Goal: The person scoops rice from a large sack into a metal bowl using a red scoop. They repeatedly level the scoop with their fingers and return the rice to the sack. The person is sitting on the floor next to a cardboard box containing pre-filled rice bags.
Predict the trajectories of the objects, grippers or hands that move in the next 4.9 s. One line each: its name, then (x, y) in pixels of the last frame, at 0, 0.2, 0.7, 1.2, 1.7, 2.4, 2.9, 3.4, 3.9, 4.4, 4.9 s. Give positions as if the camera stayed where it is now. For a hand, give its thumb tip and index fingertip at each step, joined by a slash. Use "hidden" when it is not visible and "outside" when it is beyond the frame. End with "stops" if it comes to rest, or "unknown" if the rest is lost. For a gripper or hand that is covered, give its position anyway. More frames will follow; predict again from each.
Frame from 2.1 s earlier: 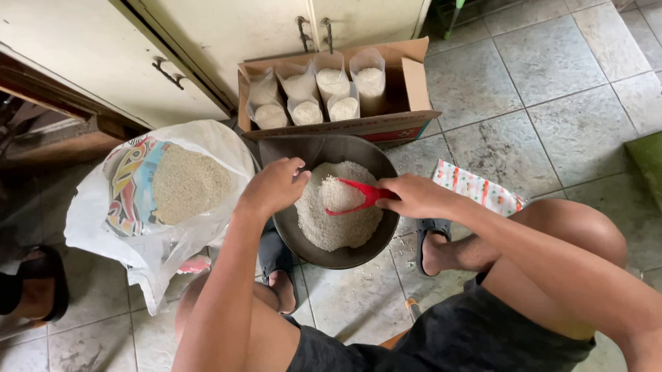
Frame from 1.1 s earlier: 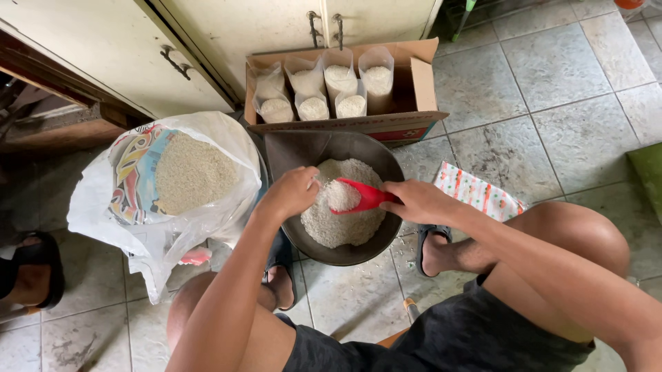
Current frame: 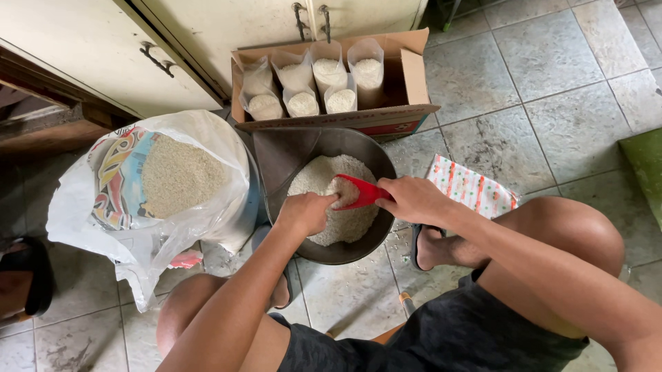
red plastic scoop: (360, 192) (360, 196) (360, 200) (359, 203) (363, 180) (355, 174) (208, 165) (210, 168) (183, 179) (179, 171) (179, 170)
left hand: (322, 213)/(338, 201) (327, 209)/(345, 197) (322, 215)/(337, 205) (328, 216)/(335, 206) (318, 218)/(321, 214) (317, 215)/(313, 211) (167, 183)/(175, 178) (157, 181)/(159, 181) (130, 173)/(140, 174) (101, 152)/(115, 147) (126, 149)/(140, 146)
right hand: (379, 202)/(379, 193) (378, 207)/(383, 199) (380, 209)/(381, 195) (380, 211)/(383, 199) (397, 192)/(389, 187) (382, 184)/(385, 178) (240, 173)/(251, 167) (221, 163)/(224, 161) (191, 185)/(206, 177) stops

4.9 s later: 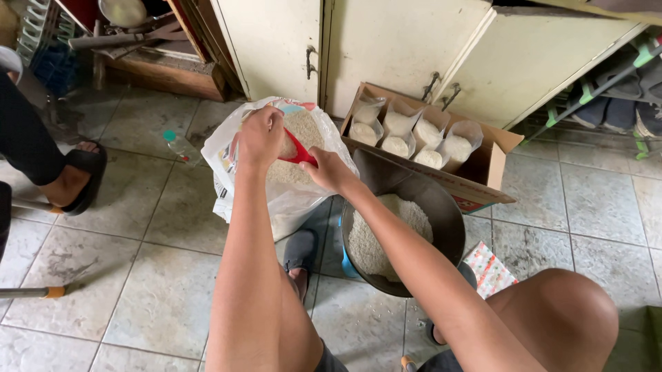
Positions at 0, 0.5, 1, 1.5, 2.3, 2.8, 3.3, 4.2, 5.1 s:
red plastic scoop: (296, 150) (324, 139) (446, 201) (452, 227) (442, 224) (432, 229) (447, 217) (433, 218) (296, 164)
left hand: (279, 115)/(284, 118) (294, 110)/(291, 123) (434, 181)/(415, 189) (442, 197)/(422, 204) (433, 207)/(417, 208) (422, 217)/(410, 212) (426, 217)/(422, 200) (402, 185)/(398, 183) (268, 127)/(252, 114)
right hand: (303, 165)/(309, 163) (337, 161)/(342, 157) (466, 225)/(467, 217) (474, 249)/(475, 243) (464, 244)/(466, 236) (456, 247)/(458, 239) (468, 239)/(470, 234) (453, 242)/(456, 235) (307, 170)/(306, 169)

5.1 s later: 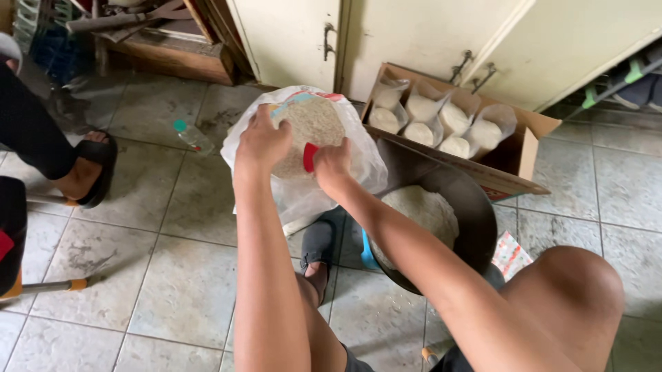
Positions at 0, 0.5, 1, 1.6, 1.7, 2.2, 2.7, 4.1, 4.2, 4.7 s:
red plastic scoop: (311, 157) (299, 152) (309, 130) (316, 126) (319, 131) (321, 129) (369, 138) (462, 232) stops
left hand: (284, 123)/(266, 108) (285, 128)/(273, 118) (294, 114)/(285, 113) (293, 108)/(282, 103) (291, 108)/(282, 103) (285, 104)/(289, 115) (333, 99)/(353, 98) (435, 213)/(427, 204) (430, 212)/(422, 202) (415, 214)/(408, 207)
right hand: (323, 164)/(322, 162) (302, 162)/(310, 161) (310, 148)/(317, 145) (322, 147)/(329, 144) (326, 150)/(333, 147) (337, 153)/(340, 146) (389, 166)/(390, 160) (476, 247)/(477, 243) stops

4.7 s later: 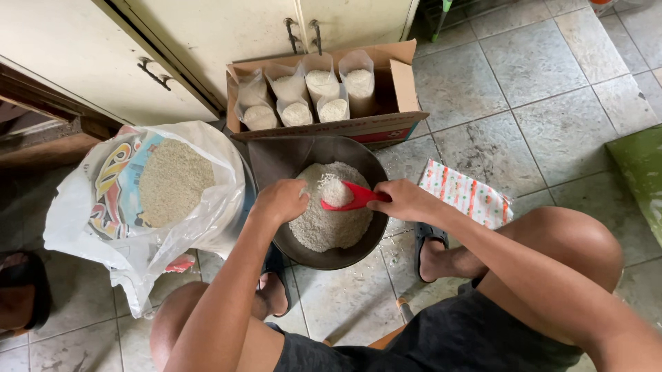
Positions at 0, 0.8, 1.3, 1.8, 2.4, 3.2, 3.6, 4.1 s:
red plastic scoop: (352, 195) (363, 202) (362, 203) (351, 193) (344, 190) (332, 180) (237, 165) (175, 164)
left hand: (307, 196)/(304, 190) (314, 193)/(311, 183) (311, 196)/(311, 192) (331, 208)/(325, 180) (317, 175)/(318, 170) (297, 184)/(304, 180) (170, 165)/(176, 158) (151, 190)/(157, 182)
right hand: (368, 204)/(374, 199) (380, 207)/(392, 209) (383, 197)/(392, 221) (376, 191)/(381, 217) (368, 202)/(375, 203) (358, 192)/(362, 182) (274, 177)/(281, 166) (195, 169)/(199, 169)

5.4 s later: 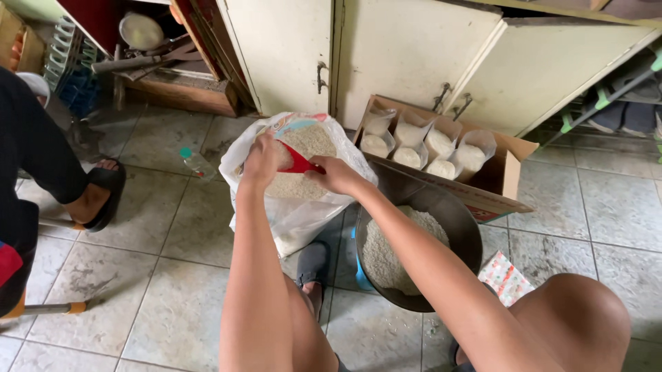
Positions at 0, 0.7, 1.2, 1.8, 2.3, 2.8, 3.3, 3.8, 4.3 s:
red plastic scoop: (296, 160) (304, 164) (401, 196) (457, 241) (455, 249) (444, 258) (454, 253) stops
left hand: (270, 127)/(270, 141) (282, 125)/(276, 134) (386, 163)/(372, 181) (438, 215)/(431, 205) (426, 229)/(416, 218) (425, 229)/(414, 216) (420, 229)/(410, 215) (418, 230)/(408, 215) (415, 231)/(406, 217)
right hand: (306, 174)/(305, 168) (322, 180)/(320, 173) (420, 215)/(418, 208) (478, 262)/(473, 256) (475, 270)/(472, 261) (466, 275)/(463, 267) (475, 269)/(473, 262) stops

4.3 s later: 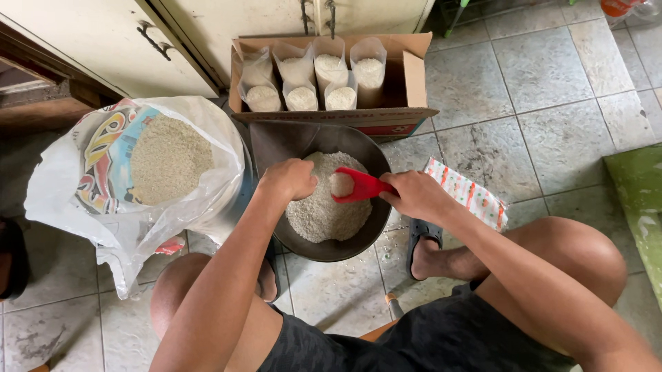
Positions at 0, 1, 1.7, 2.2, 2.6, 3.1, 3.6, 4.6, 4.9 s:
red plastic scoop: (359, 185) (366, 193) (358, 182) (313, 164) (218, 154) (182, 151) (189, 175) (158, 144) (155, 144)
left hand: (317, 178)/(310, 164) (316, 177)/(308, 164) (322, 173)/(309, 166) (289, 150)/(291, 156) (149, 137)/(158, 133) (164, 159)/(164, 156) (143, 165)/(147, 167) (118, 138)/(114, 143) (106, 135)/(126, 143)
right hand: (383, 195)/(381, 185) (391, 197)/(389, 191) (386, 185)/(384, 184) (349, 172)/(345, 162) (259, 168)/(259, 156) (193, 148)/(196, 149) (196, 179)/(205, 172) (174, 156)/(182, 147) (177, 159)/(183, 149)

